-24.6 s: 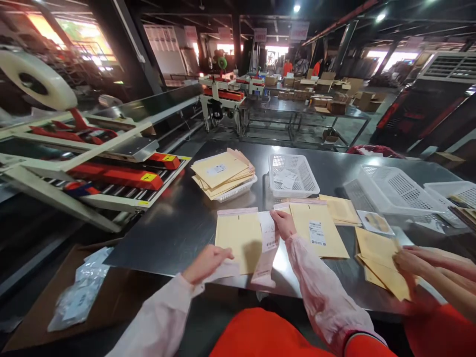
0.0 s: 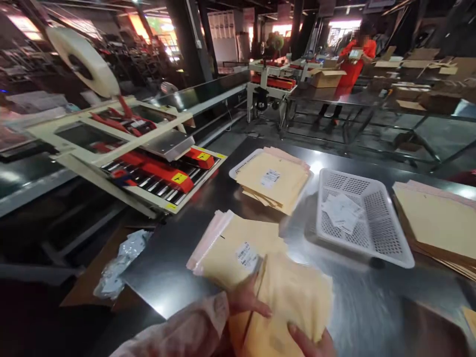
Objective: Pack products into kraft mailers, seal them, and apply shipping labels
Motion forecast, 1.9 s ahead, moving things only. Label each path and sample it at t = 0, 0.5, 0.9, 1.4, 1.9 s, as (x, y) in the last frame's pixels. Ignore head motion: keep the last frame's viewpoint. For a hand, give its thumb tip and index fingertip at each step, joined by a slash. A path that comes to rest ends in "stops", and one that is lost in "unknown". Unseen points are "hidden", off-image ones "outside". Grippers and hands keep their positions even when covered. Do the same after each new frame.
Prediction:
bunch of small kraft envelopes: (289, 302) (169, 218) (212, 204) (223, 200) (219, 200)
stack of labeled kraft mailers: (237, 251) (237, 251) (237, 251) (246, 243) (245, 255)
left hand: (259, 307)/(267, 276) (162, 210)/(182, 205) (220, 197)/(228, 193) (223, 207)/(217, 202) (190, 223)/(193, 226)

